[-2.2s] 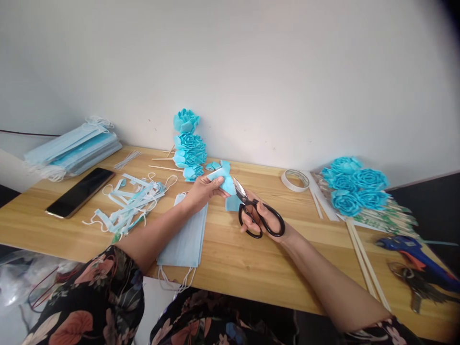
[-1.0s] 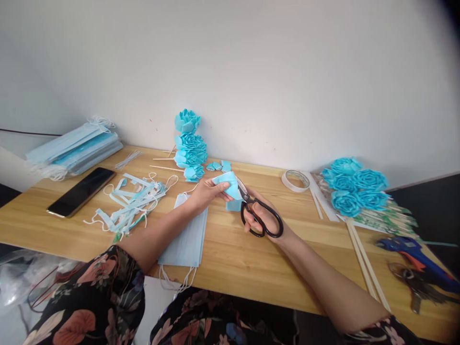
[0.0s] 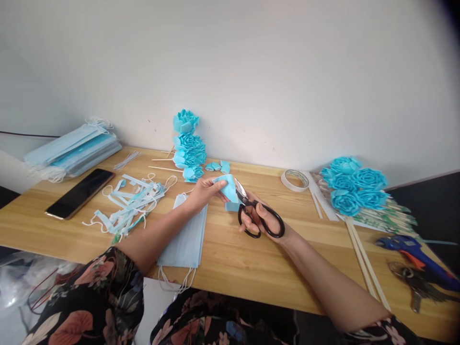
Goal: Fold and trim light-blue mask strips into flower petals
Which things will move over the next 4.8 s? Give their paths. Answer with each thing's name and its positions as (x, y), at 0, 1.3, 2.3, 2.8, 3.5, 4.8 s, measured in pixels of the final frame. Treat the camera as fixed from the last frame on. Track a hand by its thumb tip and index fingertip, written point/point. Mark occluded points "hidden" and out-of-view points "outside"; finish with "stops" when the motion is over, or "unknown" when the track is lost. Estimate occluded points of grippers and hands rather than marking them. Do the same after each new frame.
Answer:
black-handled scissors: (254, 209) (255, 210) (280, 204) stops
light-blue folded mask piece: (228, 186) (231, 188) (233, 192) (235, 187) (237, 190) (268, 182)
right hand: (258, 204)/(235, 189) (255, 202)/(236, 187) (244, 194)/(241, 186) (244, 188)/(245, 194) (243, 192)/(243, 196) (271, 174)/(267, 165)

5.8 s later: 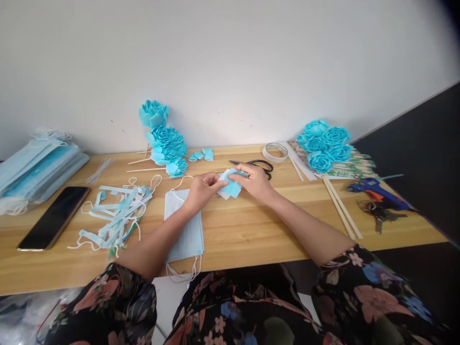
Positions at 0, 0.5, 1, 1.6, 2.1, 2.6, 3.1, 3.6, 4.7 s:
light-blue folded mask piece: (231, 181) (247, 178) (247, 164) (242, 172) (255, 164) (238, 198) (233, 188) (229, 198) (283, 168)
light-blue mask square: (235, 194) (235, 194) (235, 194) (235, 194) (230, 182) (226, 190) (223, 175) hidden hidden
left hand: (230, 181)/(221, 187) (221, 170)/(218, 178) (222, 173)/(220, 178) (233, 169)/(231, 176) (226, 186)/(224, 188) (232, 183)/(228, 187) (221, 177)/(222, 183) (228, 182)/(220, 193) (208, 166)/(204, 175)
right hand: (229, 176)/(229, 175) (247, 162)/(245, 165) (249, 157)/(247, 155) (246, 161)/(244, 159) (261, 153)/(257, 151) (235, 186)/(233, 186) (232, 173)/(231, 176) (225, 189)/(224, 190) (263, 156)/(262, 165)

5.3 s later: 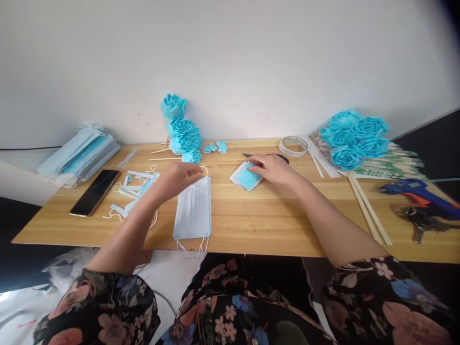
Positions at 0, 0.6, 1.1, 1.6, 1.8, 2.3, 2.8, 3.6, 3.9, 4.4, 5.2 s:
light-blue folded mask piece: (247, 175) (235, 177) (235, 177) (238, 178) (240, 178) (242, 179) (257, 162) (257, 164) (254, 164) (247, 166) (252, 183)
face mask with ear loops: (193, 208) (193, 208) (217, 178) (251, 157) (253, 170) (181, 155) (166, 158) (194, 204) stops
left hand: (202, 174)/(200, 175) (188, 176)/(188, 179) (181, 161)/(186, 155) (215, 182)/(221, 184) (206, 173)/(217, 172) (173, 142)/(173, 135) (157, 149)/(157, 137) unknown
right hand: (251, 167)/(247, 162) (220, 184)/(215, 176) (221, 171)/(221, 170) (262, 140)/(258, 144) (255, 146)/(252, 153) (248, 184)/(238, 174) (256, 158)/(256, 166) (262, 153)/(248, 162) (262, 155)/(248, 168) (296, 143)/(291, 144) (296, 152)/(290, 148)

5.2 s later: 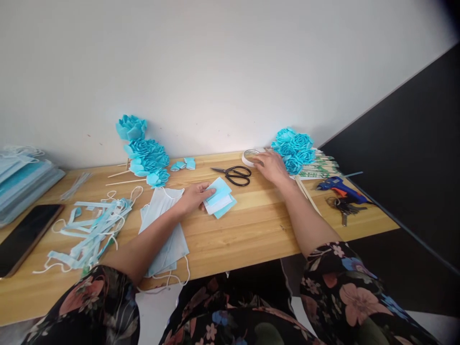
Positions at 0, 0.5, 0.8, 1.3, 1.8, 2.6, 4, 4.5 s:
black-handled scissors: (234, 174) (232, 176) (262, 151) (257, 163) (251, 165) (253, 165) (247, 166) (229, 185)
white tape roll: (251, 156) (253, 157) (253, 157) (250, 157) (248, 161) (221, 179) (196, 152) (191, 151)
left hand: (219, 190)/(215, 195) (220, 191)/(216, 196) (221, 192)/(215, 198) (220, 192)/(216, 197) (215, 189)/(219, 187) (221, 174)/(220, 176) (197, 161)/(198, 161) (193, 158)/(194, 161)
right hand: (255, 163)/(250, 159) (237, 178)/(231, 171) (253, 158)/(254, 142) (258, 165)/(250, 155) (250, 168)/(242, 158) (234, 171)/(229, 154) (254, 166)/(245, 157) (235, 186)/(222, 184)

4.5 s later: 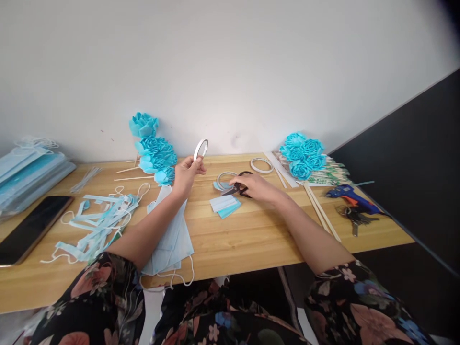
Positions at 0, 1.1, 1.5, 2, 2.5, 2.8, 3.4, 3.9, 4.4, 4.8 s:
black-handled scissors: (238, 187) (253, 169) (240, 192) (255, 176) (258, 162) (248, 173) (235, 195) (246, 200) (249, 165) (250, 175)
light-blue folded mask piece: (226, 205) (226, 205) (226, 205) (226, 205) (226, 205) (226, 205) (221, 209) (223, 224) stops
white tape roll: (201, 150) (210, 160) (218, 171) (214, 191) (219, 182) (217, 179) (192, 151) (197, 158) (227, 170) (225, 187)
thin white tape roll: (227, 181) (248, 159) (240, 168) (256, 169) (259, 159) (263, 159) stops
left hand: (202, 158)/(202, 161) (214, 164)/(211, 168) (228, 172)/(221, 181) (217, 194)/(210, 196) (214, 178)/(217, 176) (211, 173)/(213, 180) (183, 151)/(192, 158) (194, 163)/(201, 166) (217, 175)/(216, 188) (213, 178)/(222, 199)
right hand: (242, 188)/(229, 185) (255, 171)/(245, 166) (242, 184)/(231, 186) (260, 177)/(251, 172) (259, 164)/(253, 157) (237, 175)/(232, 164) (227, 203)/(218, 190) (239, 212)/(225, 195) (238, 162)/(234, 153) (232, 178)/(234, 168)

